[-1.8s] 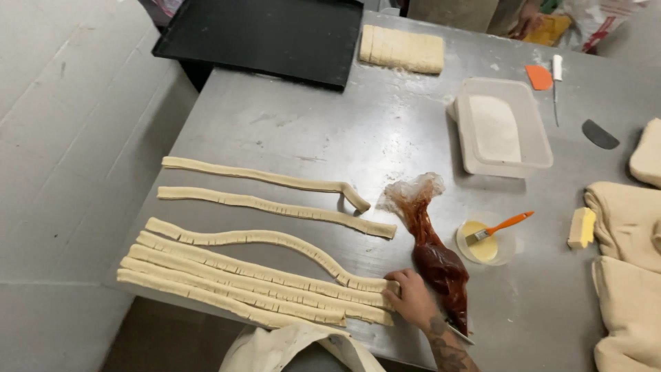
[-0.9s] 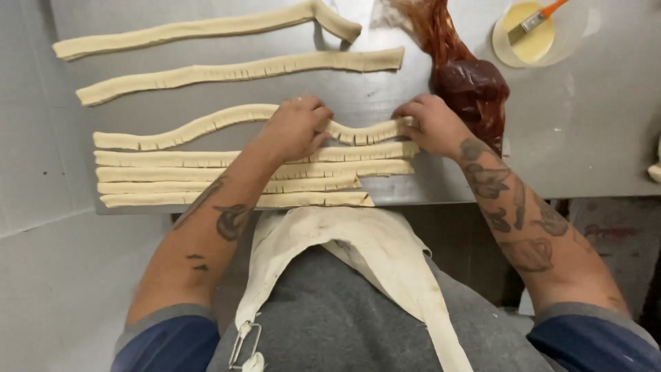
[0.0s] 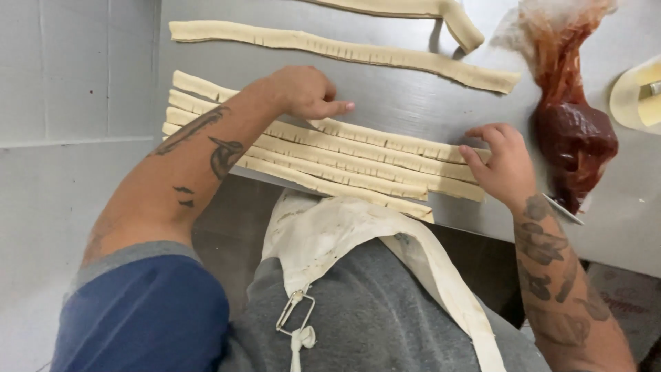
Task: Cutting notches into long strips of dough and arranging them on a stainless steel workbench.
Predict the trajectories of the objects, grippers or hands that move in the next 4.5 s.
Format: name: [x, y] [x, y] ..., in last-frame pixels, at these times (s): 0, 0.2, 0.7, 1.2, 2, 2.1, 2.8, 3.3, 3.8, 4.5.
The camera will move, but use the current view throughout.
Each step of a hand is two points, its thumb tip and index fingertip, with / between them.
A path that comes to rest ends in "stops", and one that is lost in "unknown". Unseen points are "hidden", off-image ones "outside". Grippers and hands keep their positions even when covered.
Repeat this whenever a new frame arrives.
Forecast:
long notched dough strip: [336, 128] [332, 126] [333, 127] [323, 124] stops
long notched dough strip: [346, 52] [346, 52] [346, 52] [346, 48] [324, 61] [329, 62] [324, 69] [338, 82] [333, 84] [330, 80]
left hand: [355, 109]/[323, 111] [303, 98]/[284, 106] [198, 88]/[203, 82] [192, 35]/[186, 20] [183, 61]/[188, 59] [182, 59]/[191, 61] [285, 73]/[288, 55] [389, 104]/[389, 88] [463, 127]/[465, 108] [458, 112]/[427, 114]
right hand: [463, 149]/[468, 136] [414, 139]/[420, 124] [261, 115]/[264, 97] [284, 53]/[290, 37] [270, 86]/[274, 79] [271, 87]/[274, 83] [431, 81]/[440, 63] [489, 126]/[488, 112] [493, 136]/[506, 121] [498, 139]/[497, 122]

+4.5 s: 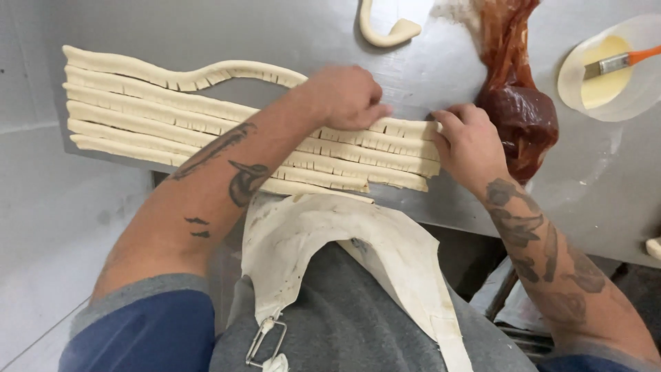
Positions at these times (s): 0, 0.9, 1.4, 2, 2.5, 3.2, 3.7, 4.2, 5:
long notched dough strip: [248, 69] [257, 90] [259, 100] [251, 103] [282, 104] [257, 111] stops
long dough strip: outside outside outside outside outside outside outside [263, 72] [290, 70]
left hand: [389, 106]/[359, 106] [221, 91]/[229, 80] [231, 96]/[242, 85] [107, 68]/[121, 55] [288, 116]/[296, 83] outside outside [56, 14]/[59, 18] [91, 26]/[99, 18]
right hand: [436, 131]/[436, 111] [268, 104]/[263, 83] [257, 102]/[257, 91] [270, 98]/[281, 92] [431, 122]/[438, 113] [366, 45]/[379, 39] [400, 51]/[403, 87] [430, 106]/[448, 110] [474, 193]/[488, 179]

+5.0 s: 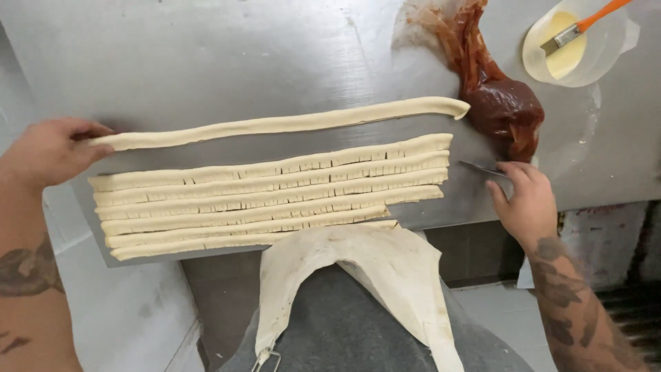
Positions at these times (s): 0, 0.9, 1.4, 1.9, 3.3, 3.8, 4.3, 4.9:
long dough strip: [284, 124] [278, 133] [265, 141] [286, 144] [281, 128] [249, 137] [147, 135] [152, 130]
slim metal utility knife: [490, 172] [398, 243] [292, 286] [347, 309] [400, 283] [304, 247] [103, 167] [101, 163]
left hand: [111, 147]/[114, 137] [103, 158]/[102, 136] [85, 164]/[102, 157] [273, 189]/[285, 176] [333, 132]/[341, 123] [90, 156]/[85, 141] [52, 143]/[51, 126] [72, 142]/[69, 126]
right hand: [490, 183]/[498, 166] [369, 267]/[370, 251] [259, 310]/[264, 298] [323, 332]/[326, 314] [386, 297]/[384, 286] [274, 264]/[276, 249] [81, 207]/[81, 173] [69, 201]/[79, 166]

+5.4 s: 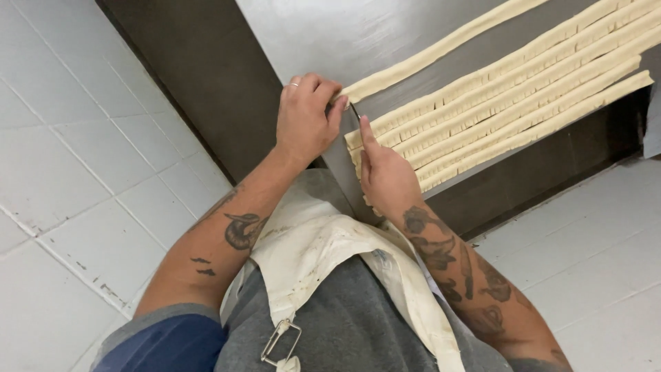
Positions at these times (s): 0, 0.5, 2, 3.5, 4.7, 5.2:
long dough strip: [491, 20] [460, 40] [454, 43] [481, 29] [486, 25] [477, 28]
slim metal utility knife: [358, 118] [369, 112] [398, 100] [421, 89] [449, 69] [469, 64]
left hand: [343, 100]/[339, 90] [353, 95]/[344, 88] [376, 82]/[368, 77] [414, 66]/[403, 63] [432, 53]/[424, 52] [436, 54]/[430, 44]
right hand: [366, 159]/[364, 118] [376, 153]/[372, 115] [405, 145]/[397, 108] [430, 133]/[426, 91] [453, 108]/[454, 68] [478, 105]/[469, 68]

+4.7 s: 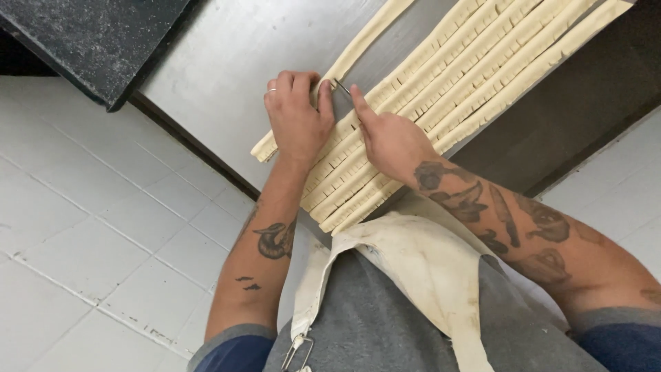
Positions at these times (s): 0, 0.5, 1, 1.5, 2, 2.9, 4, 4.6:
long dough strip: [370, 33] [369, 35] [370, 30] [376, 23] [382, 18] [387, 15] outside outside
slim metal utility knife: [347, 91] [359, 83] [371, 68] [377, 57] [388, 47] [412, 22] [441, 4] outside
left hand: [325, 82]/[320, 81] [336, 76]/[327, 68] [350, 77]/[335, 59] [359, 62]/[345, 50] [370, 47]/[358, 36] [385, 39]/[369, 20] [419, 0]/outside outside
right hand: [364, 127]/[354, 86] [381, 121]/[366, 83] [392, 108]/[377, 72] [398, 96]/[384, 56] [410, 85]/[396, 44] [434, 65]/[417, 28] [468, 46]/[447, 1] [484, 20]/outside

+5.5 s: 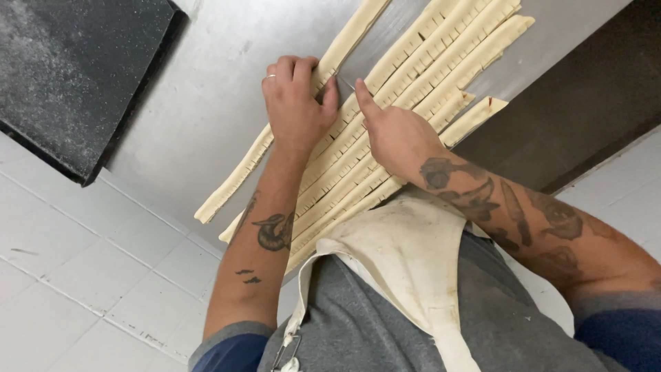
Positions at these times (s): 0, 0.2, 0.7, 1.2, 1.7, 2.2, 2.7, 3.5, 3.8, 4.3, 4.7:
long dough strip: [315, 85] [318, 84] [321, 79] [331, 67] [335, 62] [341, 56] [343, 53] [343, 46] [342, 47] [342, 45] [337, 50]
slim metal utility knife: [351, 89] [353, 80] [360, 67] [367, 55] [380, 56] [389, 44] [398, 27] [411, 1] outside outside outside
left hand: [331, 84]/[318, 68] [334, 81]/[320, 64] [342, 71]/[328, 53] [349, 58]/[336, 40] [358, 48]/[344, 32] [371, 39]/[353, 20] [378, 25]/[361, 8] [395, 3]/outside outside outside outside
right hand: [376, 126]/[358, 82] [378, 120]/[360, 77] [392, 112]/[369, 65] [389, 96]/[377, 53] [411, 94]/[389, 49] [411, 80]/[397, 33] [420, 68]/[405, 22] [433, 49]/[421, 0] [438, 43]/outside [443, 30]/outside [452, 21]/outside

